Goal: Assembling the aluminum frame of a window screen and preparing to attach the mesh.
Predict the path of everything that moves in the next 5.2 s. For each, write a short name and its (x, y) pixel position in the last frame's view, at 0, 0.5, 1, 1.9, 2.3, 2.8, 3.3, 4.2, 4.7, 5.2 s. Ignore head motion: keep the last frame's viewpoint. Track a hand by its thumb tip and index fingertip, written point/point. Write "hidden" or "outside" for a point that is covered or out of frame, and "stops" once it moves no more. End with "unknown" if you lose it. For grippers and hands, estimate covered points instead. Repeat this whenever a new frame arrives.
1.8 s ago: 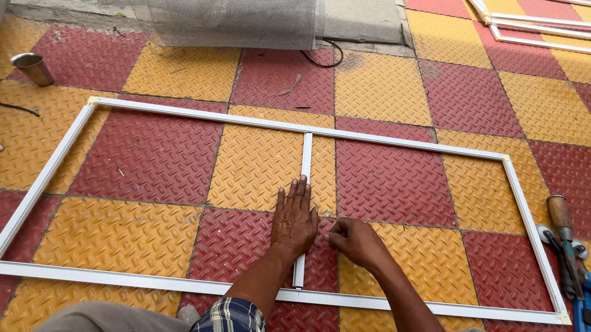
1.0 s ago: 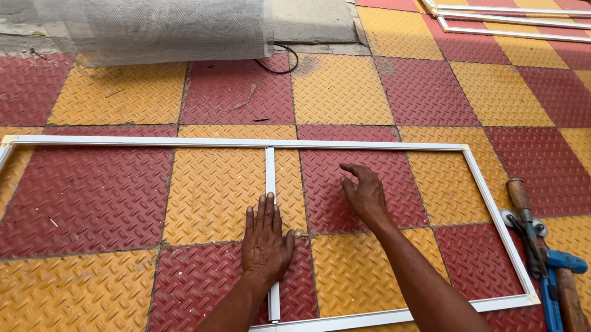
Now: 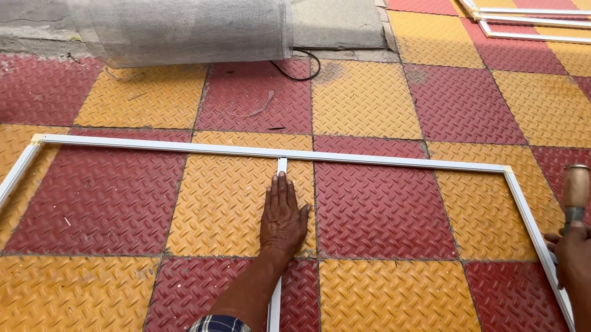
white aluminum crossbar: (279, 249) (280, 235) (281, 230) (279, 230) (277, 234) (278, 224) (281, 220) (280, 218) (280, 219) (275, 209)
metal file with wooden handle: (574, 219) (342, 127) (281, 99) (261, 98) (282, 98) (300, 267) (278, 291) outside outside (339, 294)
left hand: (307, 204)/(286, 179) (308, 200)/(284, 176) (311, 198)/(284, 172) (315, 201)/(282, 171) (308, 197)/(281, 172) (305, 185)/(284, 166) (310, 229)/(294, 195) (306, 225)/(295, 197) (306, 225)/(293, 197) (274, 222)/(263, 221)
right hand: (575, 221)/(563, 232) (360, 136)/(346, 121) (289, 99)/(292, 97) (272, 109)/(271, 106) (293, 105)/(295, 101) (316, 269)/(317, 257) (291, 284)/(297, 269) outside/(296, 324) outside/(292, 321) (355, 272)/(346, 268)

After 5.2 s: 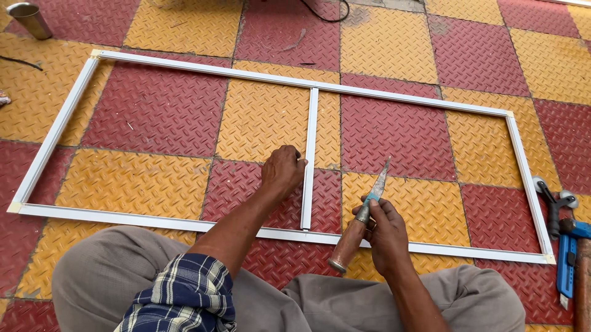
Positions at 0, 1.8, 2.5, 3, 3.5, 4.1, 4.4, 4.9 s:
metal file with wooden handle: (366, 210) (343, 163) (355, 167) (520, 192) (586, 263) (585, 303) (589, 293) (589, 293)
black two-wheeled spline roller: (553, 206) (553, 206) (547, 186) (534, 198) (539, 230) (569, 263) (572, 271) (572, 271)
blue-headed hammer with wooden handle: (584, 275) (584, 275) (584, 275) outside outside outside stops
left hand: (305, 162)/(295, 161) (338, 186)/(330, 186) (341, 194)/(329, 188) (499, 222)/(475, 216) (561, 298)/(549, 268) (545, 295)/(539, 278) (533, 278)/(520, 248) (529, 284)/(512, 248)

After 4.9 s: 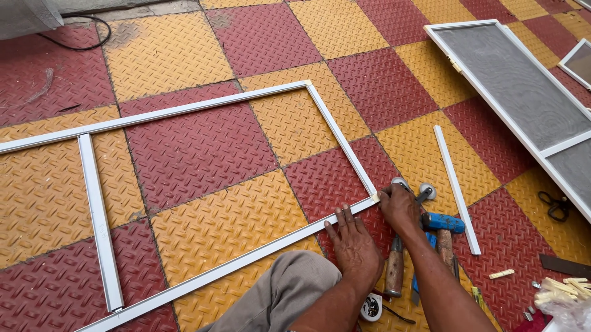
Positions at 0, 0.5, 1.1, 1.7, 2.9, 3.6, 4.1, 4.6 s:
white aluminum crossbar: (100, 219) (100, 219) (100, 219) (100, 219) (105, 238) (71, 233) (31, 234) outside
left hand: (372, 246)/(352, 217) (368, 251)/(352, 221) (369, 254)/(354, 224) (366, 230)/(344, 207) (129, 252)/(114, 250) (130, 280)/(113, 279) (138, 275)/(119, 275) (123, 263)/(91, 246)
right hand: (380, 194)/(386, 195) (380, 192)/(382, 194) (378, 188)/(384, 190) (333, 192)/(333, 185) outside/(143, 295) (103, 164)/(132, 137) (104, 155)/(114, 129) (95, 177)/(102, 154)

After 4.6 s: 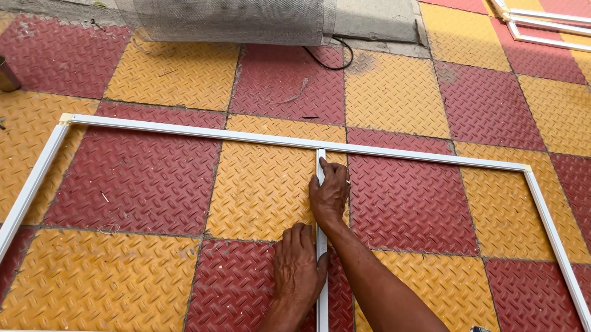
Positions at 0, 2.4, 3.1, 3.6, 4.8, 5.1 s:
white rectangular aluminum screen frame: (321, 145) (335, 144) (382, 152) (374, 143) (358, 134) (354, 130)
white aluminum crossbar: (321, 240) (416, 193) stops
left hand: (329, 264)/(307, 237) (65, 225)/(54, 218) (154, 210)/(134, 196) (165, 308)/(163, 297) unknown
right hand: (314, 178)/(325, 160) (381, 309)/(385, 304) (362, 222)/(366, 211) (190, 145)/(187, 121) (156, 135)/(158, 134) (154, 138)/(157, 139)

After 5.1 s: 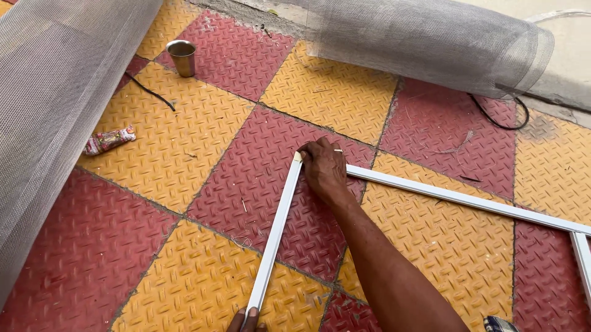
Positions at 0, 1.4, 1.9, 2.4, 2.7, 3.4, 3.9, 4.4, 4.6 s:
white rectangular aluminum screen frame: (576, 228) (548, 213) (534, 196) (558, 208) (576, 212) outside (589, 210) (581, 214) (579, 211)
white aluminum crossbar: (585, 272) (585, 272) (585, 272) (585, 272) (585, 272) outside outside outside outside

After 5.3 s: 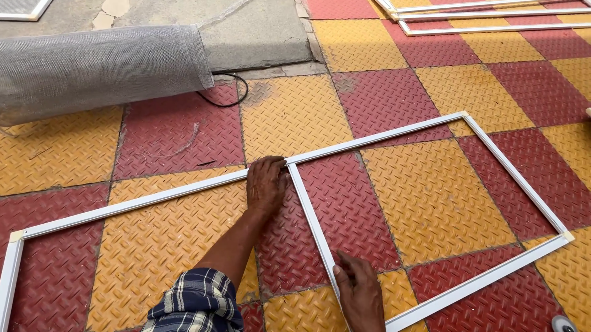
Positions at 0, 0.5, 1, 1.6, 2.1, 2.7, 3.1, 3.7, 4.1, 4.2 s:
white rectangular aluminum screen frame: (290, 160) (301, 160) (305, 160) (300, 165) (300, 164) stops
left hand: (286, 175)/(281, 159) (295, 171)/(295, 166) (296, 169)/(296, 164) (296, 171)/(293, 166) (294, 172)/(294, 164) (292, 171)/(291, 160) (290, 170)/(288, 163) (291, 170)/(288, 163) (282, 174)/(281, 157) (271, 190)/(270, 173)
right hand: (340, 265)/(344, 251) (377, 305)/(375, 298) (373, 316)/(375, 307) (391, 329)/(390, 327) (391, 324)/(393, 326) (369, 303)/(367, 288) (299, 193)/(311, 172) (302, 189)/(308, 173) (322, 179)/(319, 173) (325, 178)/(321, 172)

